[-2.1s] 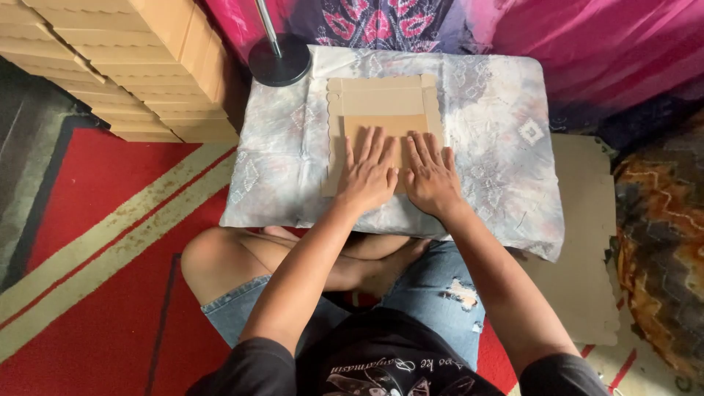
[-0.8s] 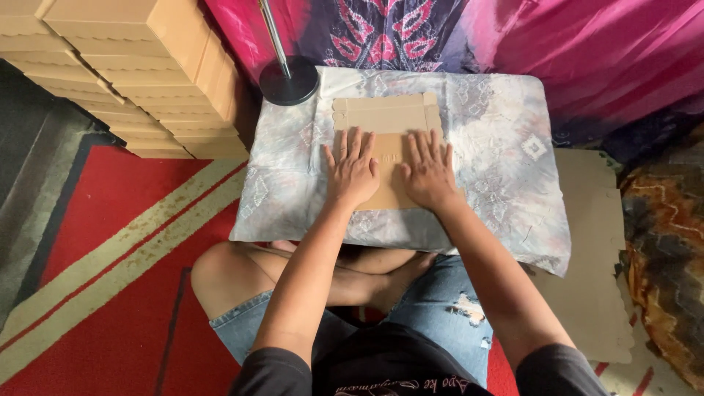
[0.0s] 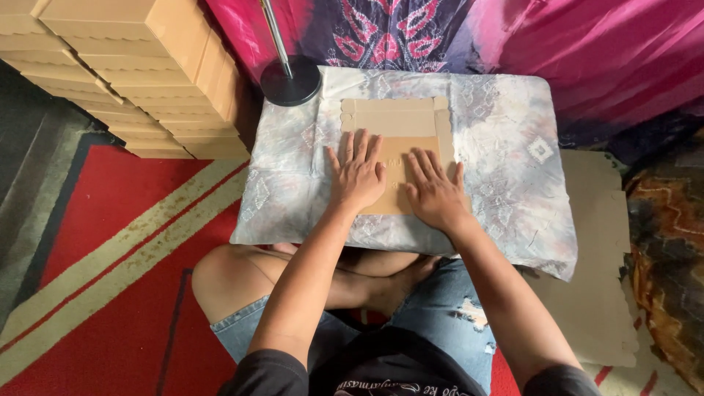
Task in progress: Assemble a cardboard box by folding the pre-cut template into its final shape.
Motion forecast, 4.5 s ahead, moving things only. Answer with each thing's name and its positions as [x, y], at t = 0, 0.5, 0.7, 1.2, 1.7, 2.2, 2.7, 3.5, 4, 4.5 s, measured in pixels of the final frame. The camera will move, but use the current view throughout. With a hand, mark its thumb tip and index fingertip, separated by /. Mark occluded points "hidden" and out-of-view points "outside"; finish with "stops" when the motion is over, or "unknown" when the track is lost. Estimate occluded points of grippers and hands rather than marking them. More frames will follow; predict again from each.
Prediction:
folded brown cardboard box template: [397, 155] [397, 154] [395, 154] [394, 153] [395, 153] [396, 153] [394, 154] [374, 173] stops
right hand: [405, 184]/[409, 155] [405, 194]/[406, 164] [412, 162]/[417, 134] [414, 161]/[417, 133] [411, 184]/[412, 154] [410, 201]/[413, 171] [404, 213]/[404, 181] [414, 160]/[418, 131] [413, 163]/[427, 137] [414, 166]/[428, 137]

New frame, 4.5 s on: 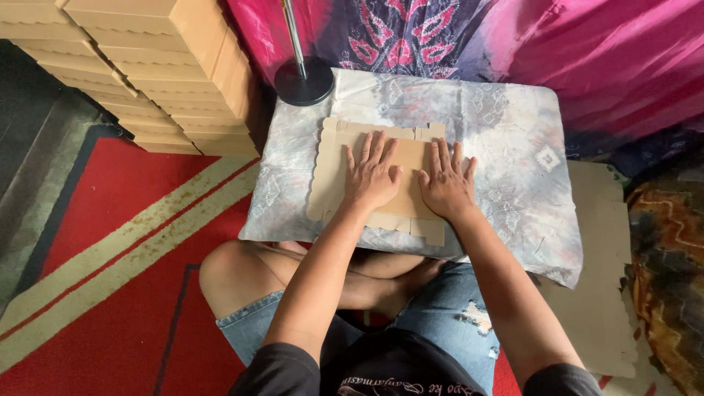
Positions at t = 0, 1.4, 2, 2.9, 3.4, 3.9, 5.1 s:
right hand: [421, 172]/[435, 144] [413, 160]/[423, 134] [414, 164]/[425, 137] [415, 169]/[419, 140] [416, 180]/[418, 151] [414, 209]/[419, 178] [409, 166]/[415, 139]

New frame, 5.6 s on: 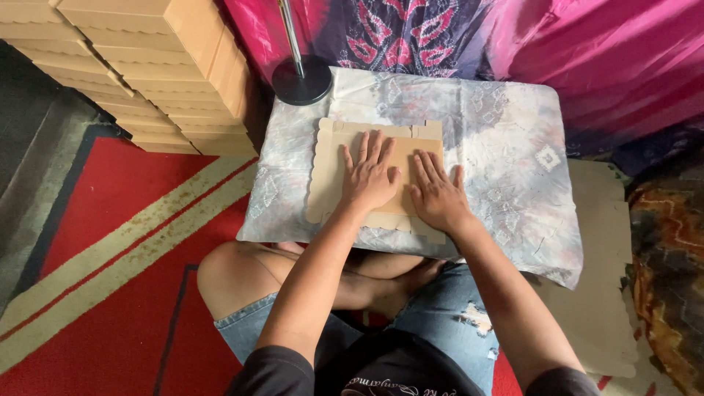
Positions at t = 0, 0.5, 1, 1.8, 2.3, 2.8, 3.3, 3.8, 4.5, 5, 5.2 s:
right hand: [411, 186]/[415, 157] [410, 195]/[417, 165] [410, 159]/[417, 132] [412, 165]/[419, 137] [413, 179]/[419, 150] [413, 208]/[419, 178] [411, 159]/[419, 134] [413, 198]/[418, 168] [410, 196]/[415, 166] [408, 168]/[418, 143] [408, 198]/[416, 167]

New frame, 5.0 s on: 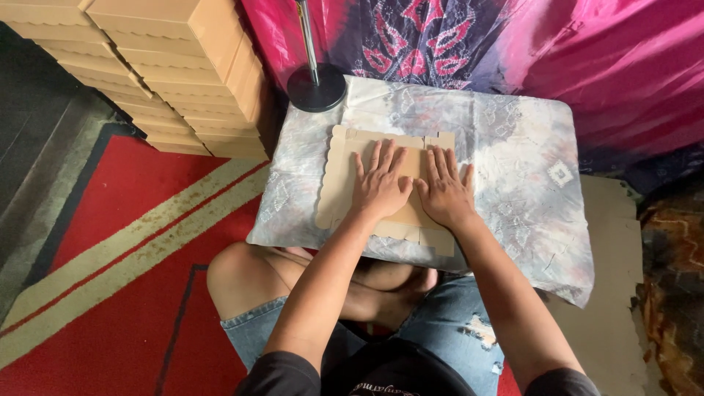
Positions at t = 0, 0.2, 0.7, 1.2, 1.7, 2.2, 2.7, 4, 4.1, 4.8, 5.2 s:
right hand: [418, 177]/[429, 152] [417, 207]/[426, 176] [418, 174]/[428, 146] [417, 187]/[428, 160] [415, 190]/[425, 162] [415, 186]/[427, 159] [414, 174]/[425, 148] [419, 174]/[428, 149] [419, 178]/[430, 152] [420, 165]/[430, 141] [423, 199]/[428, 170]

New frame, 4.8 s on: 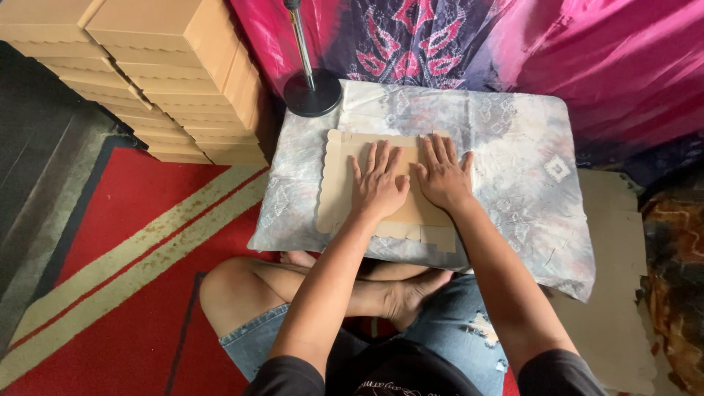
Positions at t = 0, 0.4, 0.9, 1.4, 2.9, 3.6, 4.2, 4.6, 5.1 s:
left hand: [407, 179]/[401, 150] [408, 178]/[399, 151] [408, 207]/[407, 181] [407, 210]/[404, 183] [389, 180]/[385, 153] [387, 177]/[384, 149] [397, 205]/[398, 177] [394, 204]/[395, 174] [392, 191]/[390, 162]
right hand: [417, 164]/[426, 141] [421, 198]/[425, 169] [422, 178]/[422, 151] [418, 178]/[419, 153] [416, 181]/[416, 153] stops

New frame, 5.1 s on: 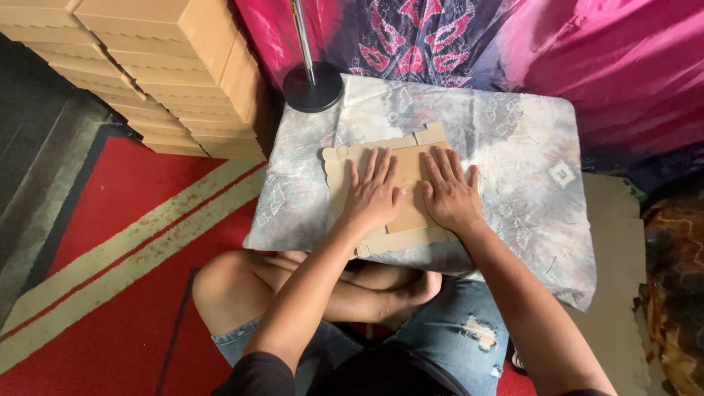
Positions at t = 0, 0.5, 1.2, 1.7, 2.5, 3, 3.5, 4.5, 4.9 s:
folded brown cardboard box template: [394, 189] [394, 189] [393, 189] [393, 192] [393, 192] [414, 197] [483, 202] [482, 202] [448, 187]
left hand: [399, 189]/[398, 159] [405, 192]/[399, 162] [409, 208]/[410, 177] [407, 204]/[408, 174] [397, 196]/[400, 168] [415, 201]/[416, 172] [470, 227]/[481, 197] [467, 228]/[476, 197] [431, 213]/[439, 182]
right hand: [424, 183]/[426, 154] [424, 181]/[426, 154] [425, 182]/[426, 153] [424, 183]/[426, 155] [435, 189]/[453, 156] [453, 180]/[465, 169] [543, 176]/[550, 165] [532, 182]/[547, 167] [482, 180]/[494, 152]

